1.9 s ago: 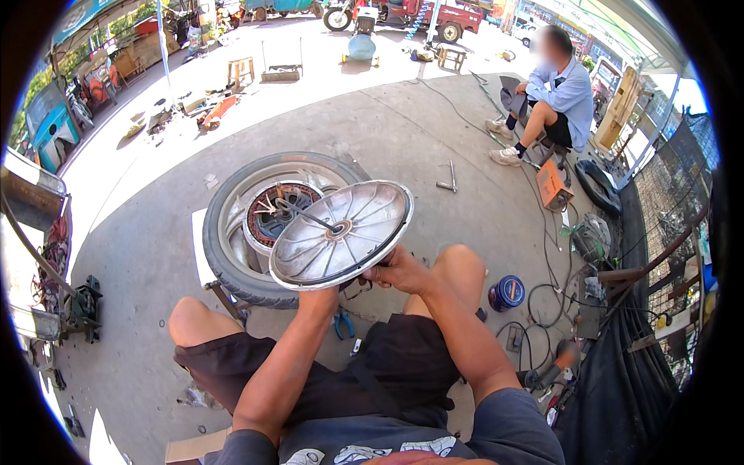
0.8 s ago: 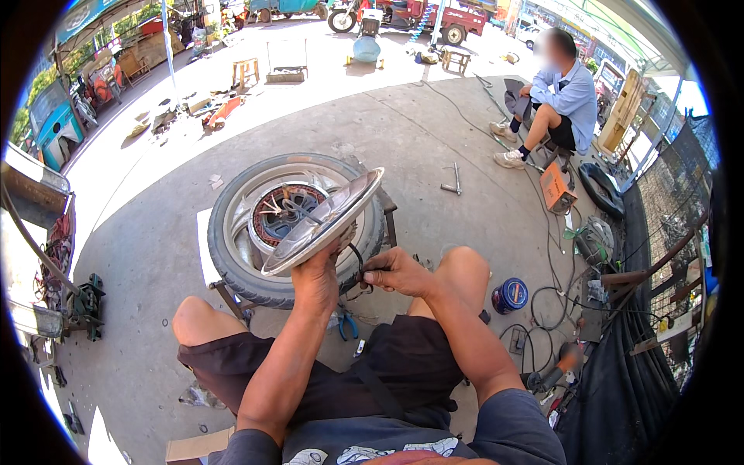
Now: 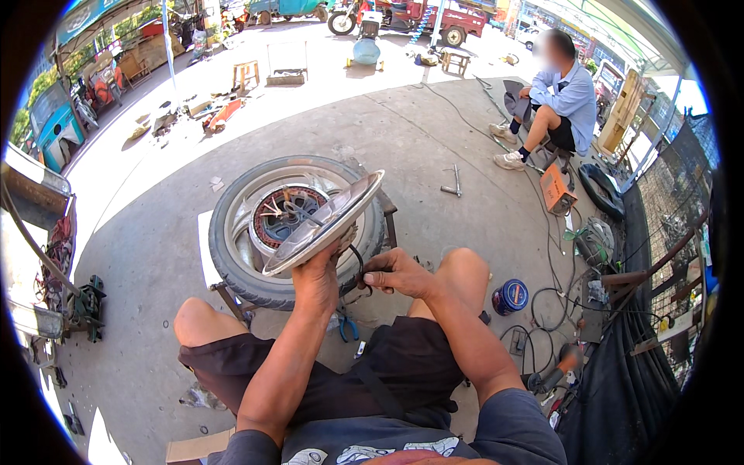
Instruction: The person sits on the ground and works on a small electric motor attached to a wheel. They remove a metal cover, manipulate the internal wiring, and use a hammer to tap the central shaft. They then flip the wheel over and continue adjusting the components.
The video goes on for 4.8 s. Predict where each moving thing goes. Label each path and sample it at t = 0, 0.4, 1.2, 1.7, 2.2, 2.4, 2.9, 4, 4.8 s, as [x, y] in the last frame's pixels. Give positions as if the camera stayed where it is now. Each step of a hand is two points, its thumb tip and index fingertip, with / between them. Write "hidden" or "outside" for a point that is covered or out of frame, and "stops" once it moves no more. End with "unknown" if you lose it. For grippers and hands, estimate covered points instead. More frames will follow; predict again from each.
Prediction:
round metal motor cover with sprocket: [325, 224] [326, 224] [324, 223] [322, 225] [321, 225] [321, 224] [323, 222] [298, 188] [284, 201]
black motor cable: [359, 267] [360, 267] [360, 264] [359, 268] [358, 269] [358, 268] [359, 265] [334, 258] [302, 250]
left hand: [333, 239]/[317, 221] [332, 238]/[315, 219] [331, 237]/[318, 218] [328, 238]/[316, 220] [328, 236]/[315, 218] [328, 236]/[315, 217] [330, 234]/[319, 215] [294, 202]/[308, 193] [259, 204]/[309, 199]
right hand: [365, 277]/[360, 281] [363, 272]/[359, 275] [362, 263]/[355, 262] [379, 242]/[374, 242] [386, 230]/[381, 232] [384, 234]/[378, 233] [381, 238]/[372, 234] [413, 135]/[400, 150] [378, 141]/[376, 144]

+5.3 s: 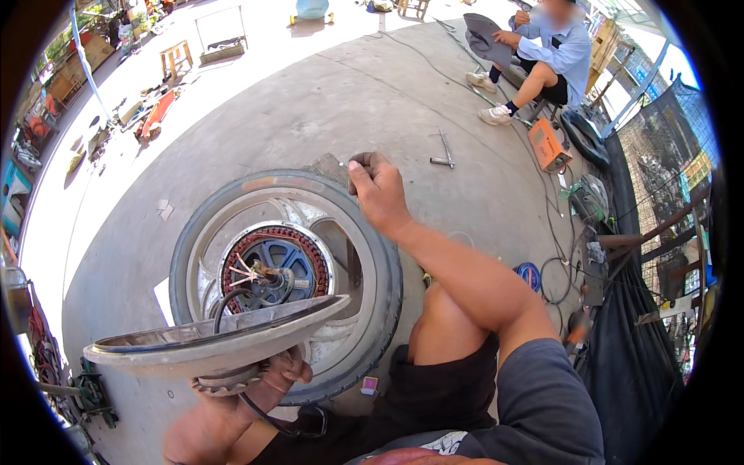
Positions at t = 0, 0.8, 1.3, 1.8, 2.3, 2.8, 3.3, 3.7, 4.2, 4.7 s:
round metal motor cover with sprocket: [219, 343] [207, 335] [228, 296] [218, 256] [219, 259] [216, 267] [230, 266] [238, 269] [256, 272] [258, 260]
black motor cable: [265, 416] [272, 429] [306, 370] [292, 328] [295, 328] [290, 337] [300, 322] [312, 321] [327, 316] [318, 318]
left hand: [187, 326]/[257, 353] [188, 371]/[249, 351] [212, 314]/[259, 293] [200, 277]/[244, 253] [198, 281]/[244, 254] [195, 287]/[244, 259] [202, 279]/[256, 253] [208, 275]/[268, 253] [218, 270]/[282, 257] [211, 257]/[277, 258]
right hand: [351, 164]/[351, 167] [372, 244]/[372, 241] [382, 286]/[375, 272] [459, 271]/[447, 251] [419, 240]/[408, 213] [312, 272]/[308, 252] [298, 274]/[270, 227] [279, 261]/[265, 242] [298, 266]/[288, 258] [297, 262]/[289, 254]

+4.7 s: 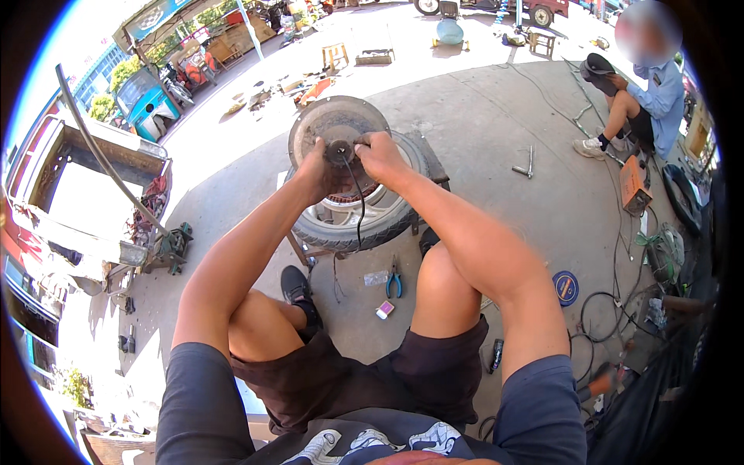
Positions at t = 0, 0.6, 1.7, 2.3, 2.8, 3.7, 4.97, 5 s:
black motor cable: [362, 200] [385, 190] [381, 194] [380, 195] [379, 191] [378, 193] [373, 186] [373, 189]
left hand: [319, 135]/[352, 157] [320, 127]/[360, 161] [322, 126]/[354, 168] [320, 127]/[350, 171] [318, 126]/[350, 168] [339, 176]/[342, 180] [342, 171]/[335, 128] [344, 171]/[336, 128]
right hand: [355, 146]/[355, 148] [360, 137]/[359, 140] [360, 133]/[354, 143] [359, 136]/[358, 152] [358, 131]/[348, 137] [363, 148]/[353, 140] stops

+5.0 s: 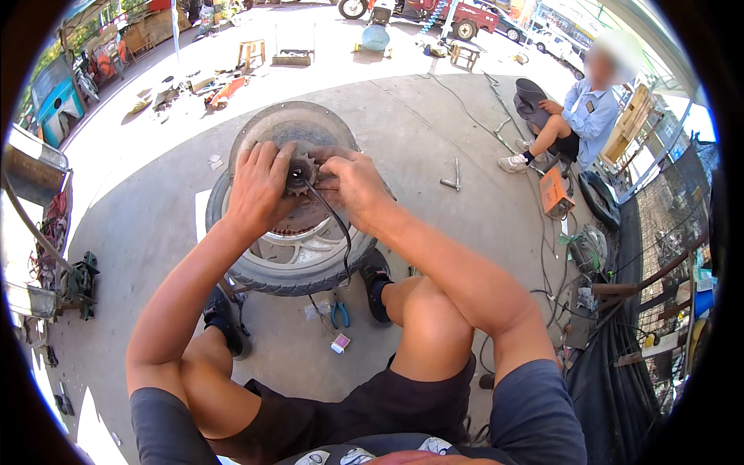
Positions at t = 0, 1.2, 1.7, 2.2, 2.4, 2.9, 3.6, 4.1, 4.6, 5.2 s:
round metal motor cover with sprocket: [294, 166] [282, 164] [282, 159] [284, 162] [285, 162] [281, 161] [284, 172] [287, 175] [290, 185] [294, 188]
left hand: [295, 197]/[294, 142] [290, 169]/[277, 136] [295, 158]/[278, 131] [297, 165]/[280, 132] [299, 166]/[282, 132] [291, 166]/[275, 131] [291, 189]/[275, 152] [293, 192]/[277, 154] [295, 203]/[284, 166] [303, 208]/[291, 169]
right hand: [325, 164]/[310, 154] [296, 152]/[301, 177] [294, 122]/[292, 145] [300, 117]/[295, 140] [302, 123]/[298, 147] [302, 137]/[302, 165] [306, 188]/[316, 213] [306, 201]/[318, 224] [312, 221]/[327, 238] [328, 211]/[341, 230]

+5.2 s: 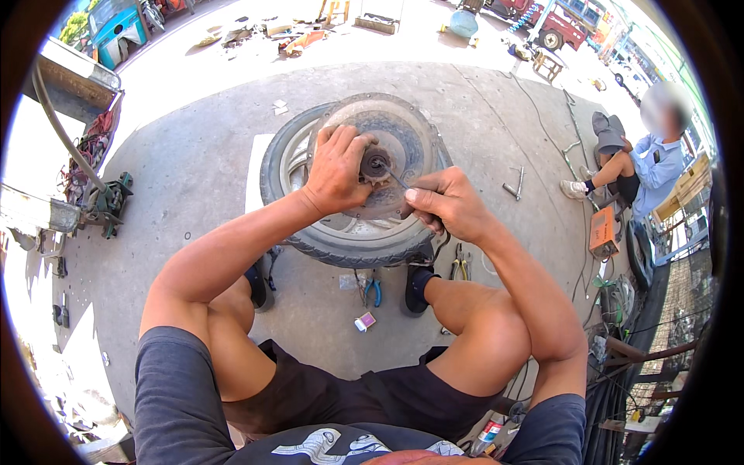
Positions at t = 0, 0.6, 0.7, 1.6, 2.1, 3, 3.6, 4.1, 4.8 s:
round metal motor cover with sprocket: [372, 158] [376, 157] [376, 157] [370, 143] [368, 130] [364, 107] [366, 115] [359, 126] [359, 134]
black motor cable: [421, 212] [425, 223] [424, 223] [426, 210] [415, 187] [381, 151] [384, 146] [365, 147] [396, 156]
left hand: [376, 181]/[375, 138] [379, 178]/[378, 138] [376, 177]/[375, 136] [381, 154]/[369, 116] [380, 133]/[368, 103] [373, 101]/[365, 91] [374, 110]/[361, 93] [365, 125]/[354, 108] [362, 139]/[357, 116]
right hand: [408, 194]/[415, 216] [399, 184]/[413, 211] [399, 189]/[413, 212] [401, 121]/[397, 145] [396, 78]/[388, 94] [377, 28]/[372, 35] [377, 27]/[377, 31] [358, 30]/[363, 32] [366, 43]/[358, 48]

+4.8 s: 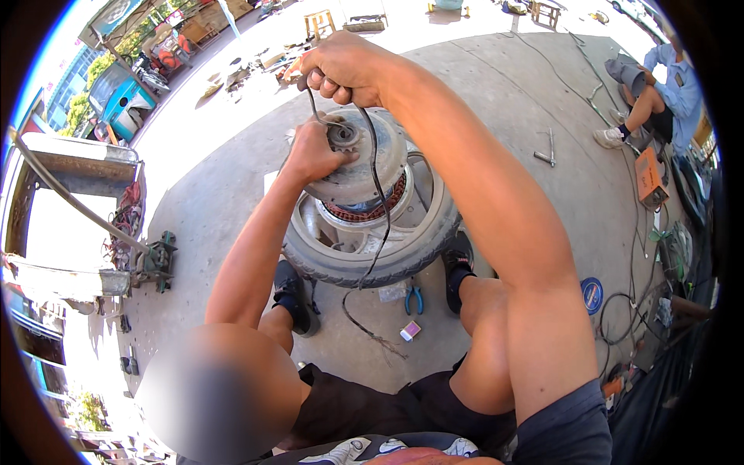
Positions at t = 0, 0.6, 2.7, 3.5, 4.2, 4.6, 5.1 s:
round metal motor cover with sprocket: [349, 151] [348, 156] [359, 177] stops
left hand: [353, 156]/[343, 133] [353, 162]/[342, 138] [366, 180]/[354, 159] stops

